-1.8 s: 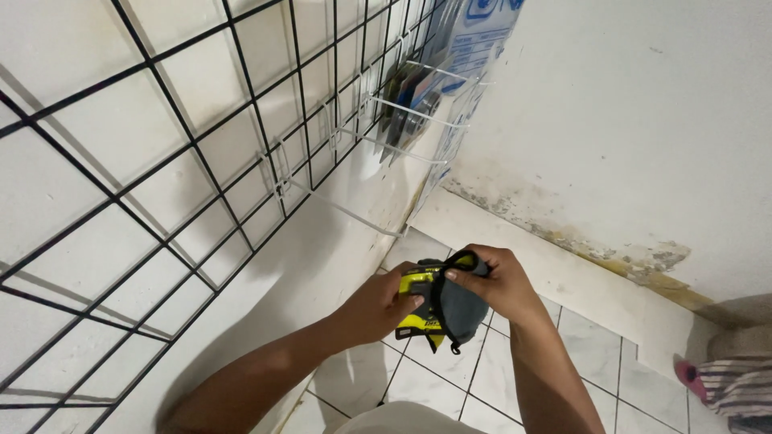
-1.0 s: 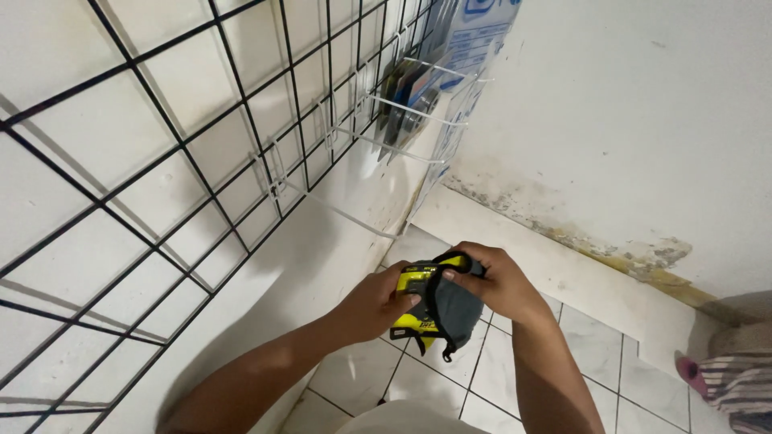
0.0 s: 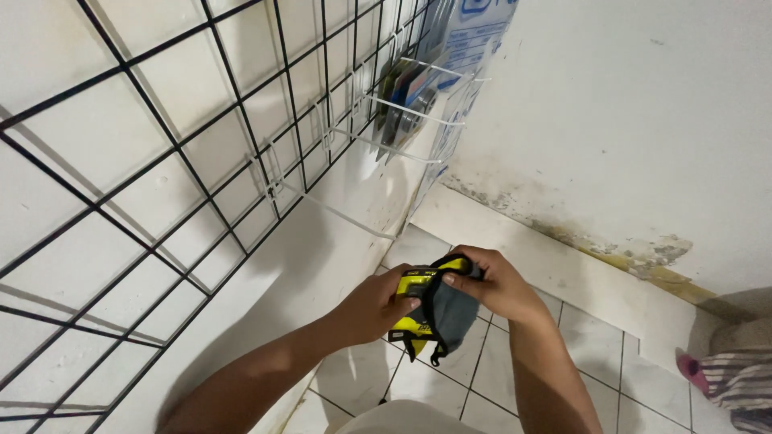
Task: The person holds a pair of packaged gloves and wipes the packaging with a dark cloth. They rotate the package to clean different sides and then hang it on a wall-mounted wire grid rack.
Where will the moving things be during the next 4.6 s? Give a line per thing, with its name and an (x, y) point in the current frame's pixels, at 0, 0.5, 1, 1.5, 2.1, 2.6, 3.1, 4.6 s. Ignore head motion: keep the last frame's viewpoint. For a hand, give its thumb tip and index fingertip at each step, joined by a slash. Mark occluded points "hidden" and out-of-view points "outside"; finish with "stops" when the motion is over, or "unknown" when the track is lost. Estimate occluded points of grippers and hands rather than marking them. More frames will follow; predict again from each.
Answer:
right hand: (446, 280)/(444, 276) (434, 286)/(434, 276) (438, 288)/(436, 269) (441, 296)/(437, 275) (438, 288)/(435, 277) (437, 288)/(436, 276) (440, 277)/(441, 272) (449, 274)/(453, 277)

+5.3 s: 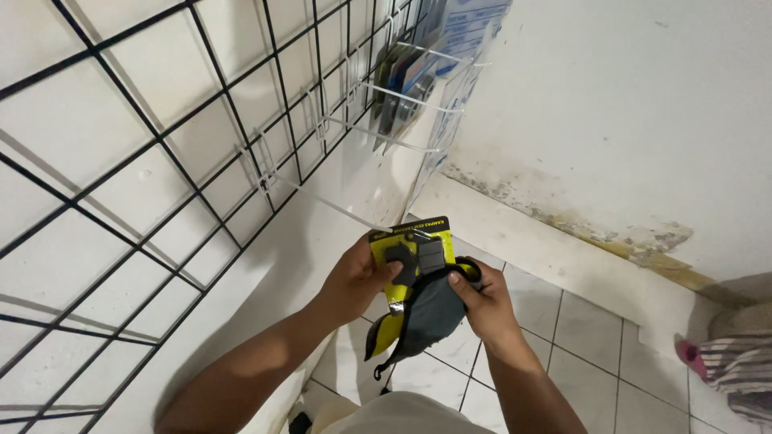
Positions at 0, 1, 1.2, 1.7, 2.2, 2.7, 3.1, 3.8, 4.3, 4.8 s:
yellow and black blister package: (414, 262) (413, 256) (406, 257) (410, 308) (420, 309) (414, 308) (418, 303) (420, 309) (417, 306) (413, 276)
dark gray and yellow cloth: (429, 312) (424, 309) (427, 306) (443, 304) (445, 304) (437, 310) (435, 312) (441, 307) (441, 301) (442, 275)
left hand: (395, 267)/(402, 248) (398, 261)/(400, 247) (398, 271)/(394, 259) (395, 304)/(407, 293) (414, 329)/(422, 305) (409, 327)/(417, 307) (413, 338)/(417, 314) (416, 334)/(417, 318) (416, 323)/(420, 301) (409, 293)/(412, 274)
right hand: (446, 274)/(447, 287) (439, 277)/(437, 281) (440, 265)/(441, 268) (430, 275)/(437, 275) (436, 284)/(443, 279) (420, 298)/(422, 279) (418, 301)/(425, 285) (433, 296)/(437, 285) (422, 285)/(428, 267) (432, 249)/(434, 239)

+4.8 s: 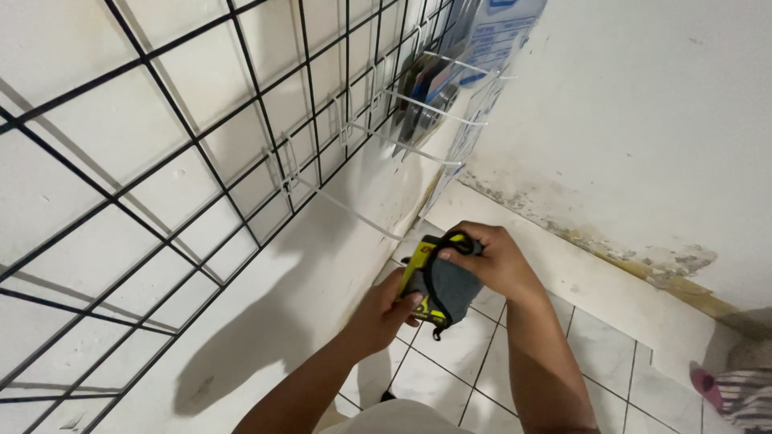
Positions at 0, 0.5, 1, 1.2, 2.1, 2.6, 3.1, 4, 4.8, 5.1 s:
yellow and black blister package: (423, 282) (446, 260) (425, 239) (424, 242) (423, 243) (423, 239) (421, 237) (441, 244) (435, 243) (449, 241)
dark gray and yellow cloth: (452, 283) (440, 301) (456, 264) (445, 264) (438, 259) (443, 267) (438, 268) (452, 268) (448, 274) (453, 267)
left hand: (418, 299)/(422, 280) (425, 280)/(426, 261) (407, 265)/(404, 238) (408, 269)/(406, 243) (412, 270)/(411, 246) (404, 260)/(410, 245) (403, 258)/(408, 238) (426, 269)/(430, 263) (418, 263)/(424, 242) (416, 260)/(433, 243)
right hand: (444, 256)/(447, 247) (478, 276)/(472, 254) (427, 305)/(422, 267) (437, 302)/(427, 262) (425, 285)/(431, 251) (416, 313)/(425, 270) (422, 304)/(425, 264) (433, 289)/(446, 250) (438, 293)/(439, 258) (425, 312)/(424, 273)

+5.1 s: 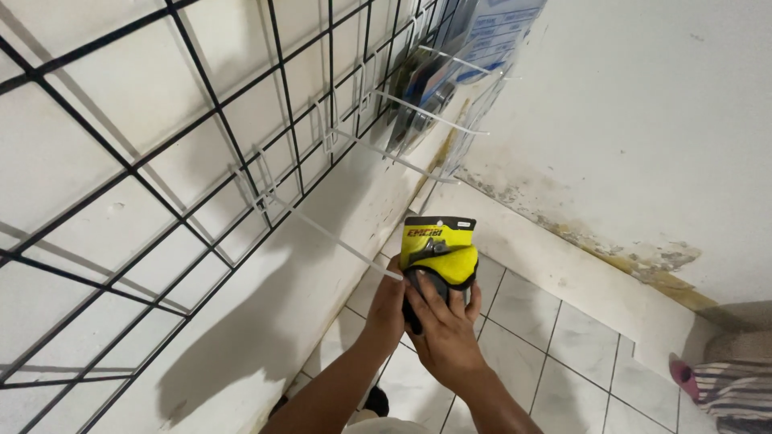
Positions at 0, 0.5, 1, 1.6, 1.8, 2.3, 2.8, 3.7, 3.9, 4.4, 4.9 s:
yellow and black blister package: (435, 253) (423, 250) (421, 256) (432, 254) (433, 262) (431, 264) (433, 273) (431, 282) (433, 282) (428, 279) (420, 264)
dark gray and yellow cloth: (439, 278) (429, 281) (438, 283) (436, 287) (439, 297) (439, 296) (451, 323) (480, 300) (482, 310) (469, 291) (455, 287)
left hand: (399, 275)/(418, 254) (388, 265)/(408, 249) (380, 271)/(403, 250) (398, 283)/(418, 266) (395, 286)/(419, 267) (402, 289)/(417, 275) (403, 293)/(424, 282) (420, 303)/(423, 279) (422, 304)/(423, 278) (420, 299)/(415, 270) (413, 289)/(413, 271)
right hand: (409, 326)/(408, 286) (410, 326)/(410, 284) (413, 326)/(420, 279) (411, 326)/(410, 280) (425, 321)/(424, 285) (435, 321)/(421, 287) (476, 302)/(472, 292) (493, 273)/(473, 269) (496, 313)/(481, 293) (469, 319)/(459, 289) (447, 321)/(444, 277)

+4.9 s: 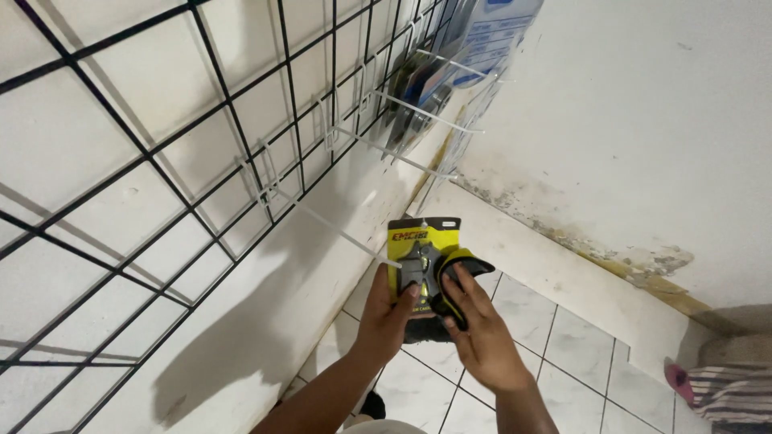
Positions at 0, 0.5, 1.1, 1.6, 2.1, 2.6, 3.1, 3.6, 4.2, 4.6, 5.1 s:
yellow and black blister package: (422, 266) (425, 268) (431, 275) (436, 278) (436, 277) (433, 273) (450, 276) (447, 275) (449, 277) (425, 269) (423, 270)
dark gray and yellow cloth: (456, 289) (451, 296) (455, 296) (454, 301) (457, 293) (454, 292) (448, 293) (442, 293) (441, 294) (443, 298) (448, 294)
left hand: (415, 291)/(414, 273) (416, 294)/(416, 269) (423, 302)/(423, 281) (428, 308)/(426, 276) (428, 307)/(426, 276) (426, 302)/(423, 274) (431, 321)/(431, 276) (429, 315)/(427, 275) (425, 322)/(429, 278) (421, 301)/(412, 286) (417, 301)/(417, 275)
right hand: (448, 323)/(446, 279) (437, 333)/(440, 289) (444, 323)/(444, 284) (450, 317)/(449, 280) (442, 326)/(442, 285) (439, 322)/(440, 286) (437, 322)/(426, 283) (435, 321)/(423, 281) (430, 321)/(417, 289) (435, 308)/(434, 264) (444, 308)/(440, 268)

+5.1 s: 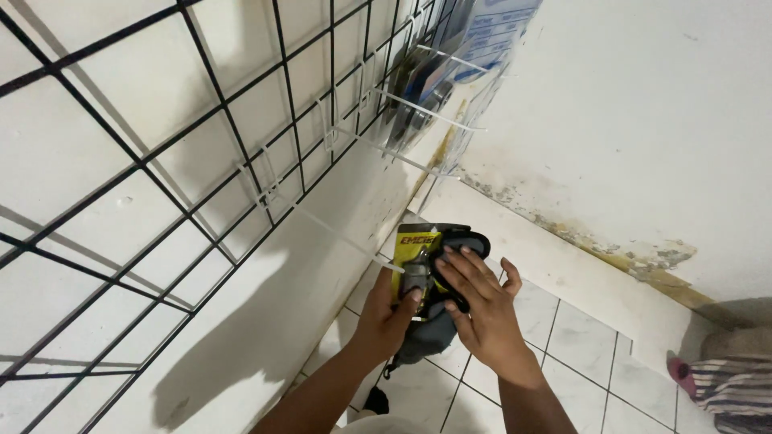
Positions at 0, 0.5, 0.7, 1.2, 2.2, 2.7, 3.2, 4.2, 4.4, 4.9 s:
yellow and black blister package: (422, 265) (449, 269) (448, 269) (445, 268) (447, 273) (441, 267) (438, 267) (435, 264) (432, 257) (390, 253)
dark gray and yellow cloth: (448, 289) (439, 290) (439, 297) (435, 292) (441, 306) (431, 303) (420, 296) (415, 296) (413, 291) (410, 306)
left hand: (416, 298)/(416, 270) (417, 311)/(422, 269) (418, 312)/(424, 268) (420, 310)/(422, 271) (420, 315)/(428, 273) (412, 312)/(420, 271) (404, 318)/(408, 277) (398, 313)/(405, 268) (390, 314)/(404, 270) (379, 278)/(377, 249)
right hand: (443, 304)/(438, 263) (426, 317)/(414, 281) (433, 313)/(422, 277) (425, 310)/(415, 274) (434, 321)/(425, 278) (426, 319)/(415, 278) (407, 319)/(397, 278) (407, 319)/(397, 275) (402, 316)/(389, 281) (410, 321)/(415, 273)

